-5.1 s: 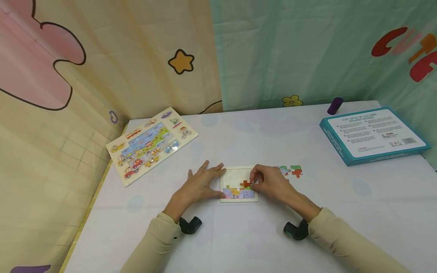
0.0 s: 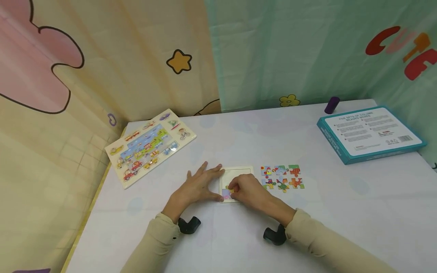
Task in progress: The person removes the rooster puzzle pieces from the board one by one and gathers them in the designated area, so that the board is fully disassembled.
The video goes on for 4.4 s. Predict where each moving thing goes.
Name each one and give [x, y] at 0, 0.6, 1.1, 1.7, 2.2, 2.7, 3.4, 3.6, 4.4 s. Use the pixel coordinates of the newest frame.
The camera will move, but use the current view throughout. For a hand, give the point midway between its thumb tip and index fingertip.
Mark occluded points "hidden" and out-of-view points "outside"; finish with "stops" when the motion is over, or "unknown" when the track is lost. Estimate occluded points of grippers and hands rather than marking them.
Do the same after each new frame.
purple and pink corner puzzle piece: [227, 194] [226, 194] [227, 189] [254, 190] [269, 195] stops
right hand: [229, 193] [229, 194] [227, 189] [255, 188] [272, 192] [272, 196] [272, 195] [269, 192] [242, 194]

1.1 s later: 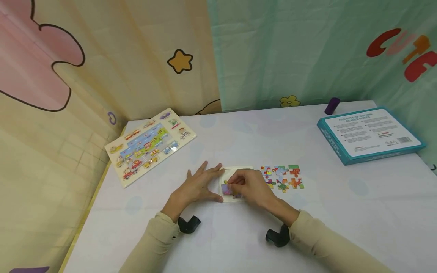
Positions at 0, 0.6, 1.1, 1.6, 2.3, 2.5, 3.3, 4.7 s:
purple and pink corner puzzle piece: [227, 189] [254, 190] [269, 195] stops
yellow and purple puzzle piece: [235, 193] [235, 193] [235, 193] [235, 193] [235, 193] [235, 193] [235, 193] [248, 190]
right hand: [227, 188] [255, 188] [272, 192] [272, 196] [272, 195] [269, 192] [242, 194] [253, 188]

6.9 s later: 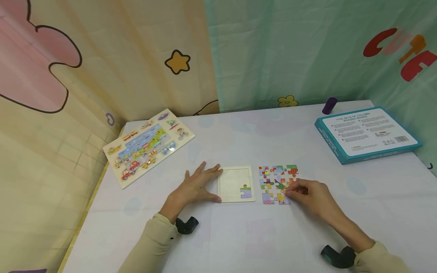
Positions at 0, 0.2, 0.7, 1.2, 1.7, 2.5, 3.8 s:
purple and green corner puzzle piece: [246, 193] [246, 193] [246, 193] [245, 193] [243, 192] [299, 185] [299, 198]
right hand: [287, 194] [282, 191] [247, 193] [247, 192] [245, 191] [304, 182] [301, 194]

